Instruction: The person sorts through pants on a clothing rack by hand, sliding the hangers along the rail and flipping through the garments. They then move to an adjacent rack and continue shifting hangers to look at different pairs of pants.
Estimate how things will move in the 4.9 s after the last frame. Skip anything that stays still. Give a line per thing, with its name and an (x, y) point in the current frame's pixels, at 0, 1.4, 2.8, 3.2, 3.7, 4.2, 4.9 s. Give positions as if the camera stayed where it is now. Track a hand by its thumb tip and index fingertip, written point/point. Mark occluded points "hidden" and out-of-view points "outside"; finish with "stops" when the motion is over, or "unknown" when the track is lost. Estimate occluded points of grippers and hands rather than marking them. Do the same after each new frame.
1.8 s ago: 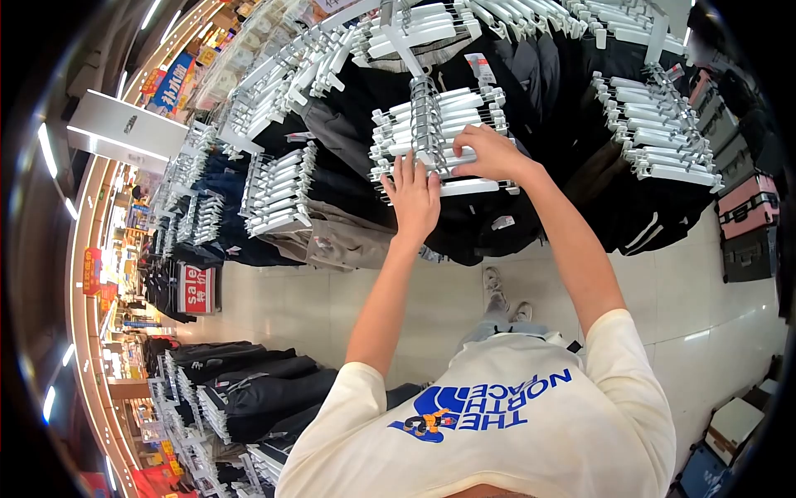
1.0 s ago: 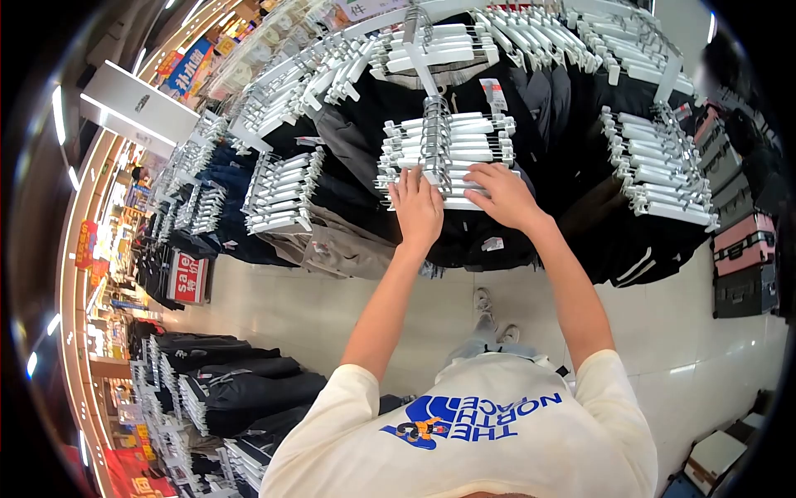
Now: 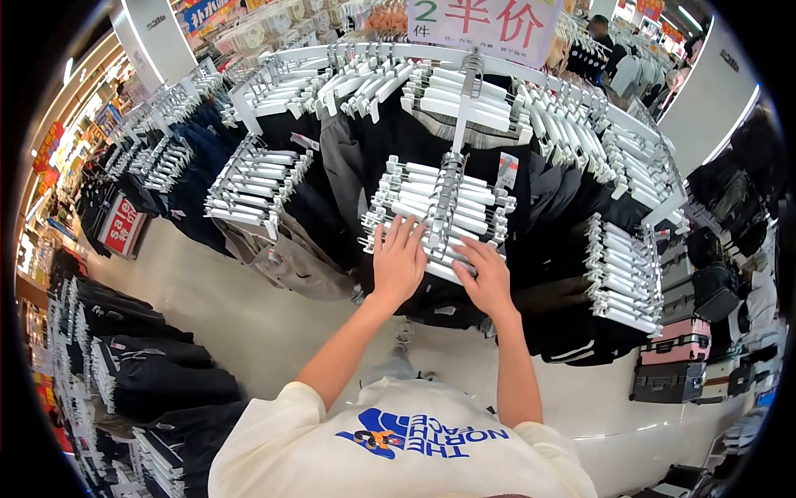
left hand: (418, 246)/(421, 224) (458, 91)/(464, 90) (456, 90)/(455, 94) (456, 91)/(455, 92) (456, 96)/(458, 89) (466, 97)/(455, 92) (459, 92)/(454, 91)
right hand: (457, 264)/(459, 250) (497, 97)/(497, 94) (493, 103)/(496, 100) (494, 109)/(500, 103) (495, 115)/(507, 108) (496, 108)/(498, 103) (495, 100)/(500, 108)

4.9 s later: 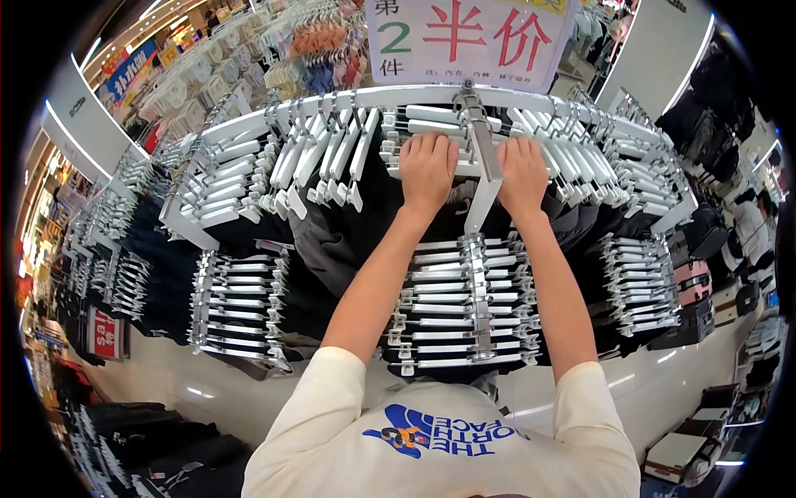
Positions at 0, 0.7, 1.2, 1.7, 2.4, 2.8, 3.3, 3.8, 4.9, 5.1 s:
left hand: (457, 145)/(449, 143) (427, 246)/(436, 211) (411, 270)/(415, 249) (337, 318)/(331, 309) (374, 334)/(381, 328) (392, 363)/(385, 355) (413, 391)/(405, 385) (384, 409)/(379, 401) (315, 473)/(316, 469) (277, 452)/(278, 447)
right hand: (501, 146)/(507, 153) (499, 148)/(505, 154) (498, 148)/(505, 154) (498, 149)/(503, 154) (496, 152)/(500, 153) (494, 153)/(497, 152) (499, 190)/(493, 175) (531, 303)/(526, 289) (232, 353)/(224, 331) (232, 348)/(227, 327)

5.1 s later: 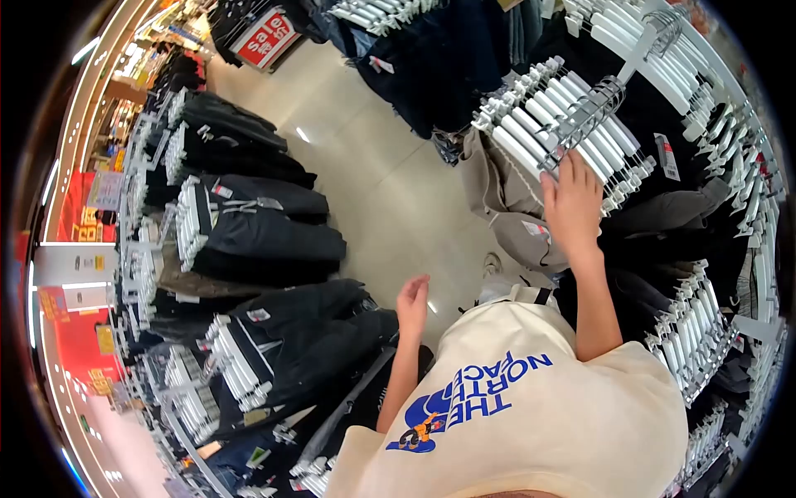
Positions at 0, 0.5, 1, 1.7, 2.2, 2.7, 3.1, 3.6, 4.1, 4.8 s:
left hand: (424, 283)/(426, 277) (519, 105)/(530, 94) (572, 116)/(581, 95) (573, 118)/(581, 99) (583, 111)/(580, 103) (580, 102)/(577, 100) (578, 100)/(579, 97) (576, 102)/(580, 97) (580, 99)/(588, 94) (583, 103)/(587, 95)
right hand: (548, 176)/(564, 154) (554, 175)/(565, 150) (583, 175)/(584, 155) (601, 137)/(620, 126) (592, 137)/(615, 123) (592, 131)/(615, 122) (594, 129)/(616, 121) (594, 129)/(614, 123) stops

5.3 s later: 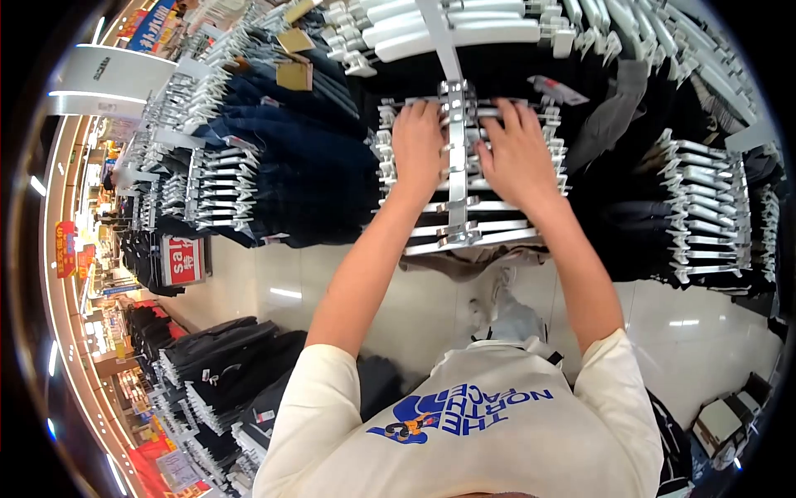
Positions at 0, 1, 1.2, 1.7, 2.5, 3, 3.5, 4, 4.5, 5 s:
khaki and dark pants on white clip hangers: (470, 181) (468, 211) (461, 190) (465, 178) (467, 176) (469, 174) (469, 172) (470, 177) (465, 176) (466, 171)
left hand: (442, 134)/(440, 116) (446, 126)/(439, 123) (433, 121)/(434, 108) (457, 139)/(440, 121) (445, 140)/(440, 123) (440, 135)/(440, 120) (443, 144)/(441, 124) (453, 130)/(446, 124) stops
right hand: (481, 143)/(488, 119) (481, 145)/(491, 135) (482, 150)/(491, 137) (495, 131)/(497, 111) (488, 145)/(486, 120) (481, 147)/(484, 127) (480, 148)/(484, 127) (483, 150)/(488, 132) (483, 155)/(481, 138) (488, 152)/(480, 134)

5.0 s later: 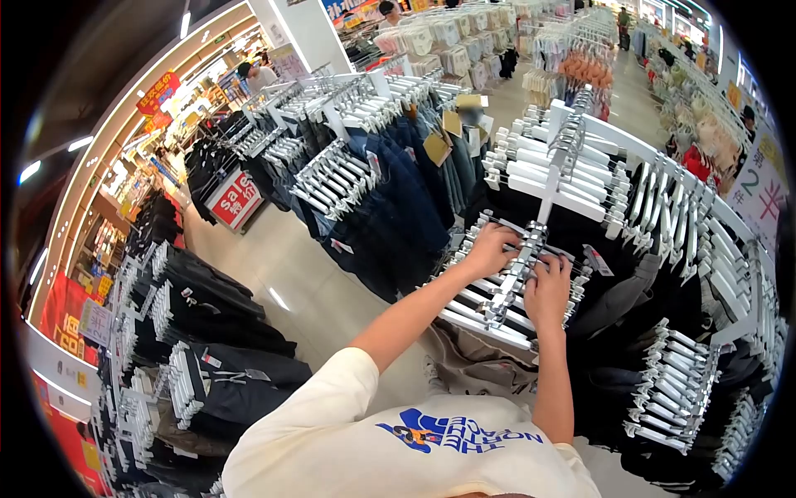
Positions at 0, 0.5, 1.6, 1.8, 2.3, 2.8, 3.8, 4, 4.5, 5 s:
khaki and dark pants on white clip hangers: (512, 286) (502, 288) (499, 291) (499, 291) (499, 290) (500, 289) (498, 290) (498, 293) (506, 295) (506, 304)
left hand: (517, 254)/(516, 245) (500, 242)/(502, 237) outside outside unknown
right hand: (534, 280)/(535, 267) (530, 279)/(533, 261) (531, 279)/(535, 260) (531, 280)/(535, 261) (529, 279)/(535, 260) (529, 278)/(535, 259) (527, 279)/(535, 259) (529, 277)/(535, 258) (527, 278)/(533, 260) (518, 289)/(527, 268)

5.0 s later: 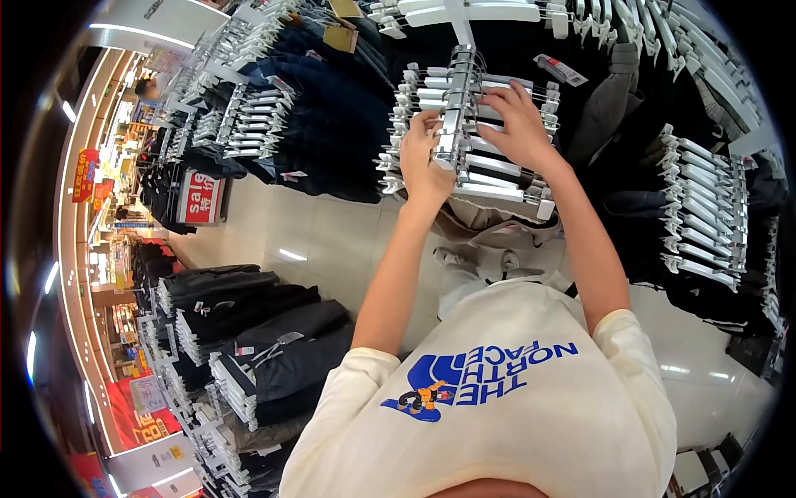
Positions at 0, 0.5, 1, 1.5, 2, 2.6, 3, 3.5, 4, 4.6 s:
khaki and dark pants on white clip hangers: (470, 149) (477, 155) (475, 148) (469, 145) (465, 140) (455, 140) (452, 135) stops
left hand: (451, 142)/(446, 120) (459, 156)/(457, 140) (457, 153)/(454, 138) (453, 153)/(450, 129) (451, 161)/(449, 119) (456, 159)/(447, 118) stops
right hand: (479, 129)/(479, 102) (483, 117)/(486, 95) (493, 143)/(497, 131) (490, 153)/(489, 132) (489, 156)/(485, 129) (486, 171)/(482, 132) (491, 166)/(485, 128) (485, 180)/(487, 132) (488, 175)/(487, 133) (477, 197)/(487, 143)

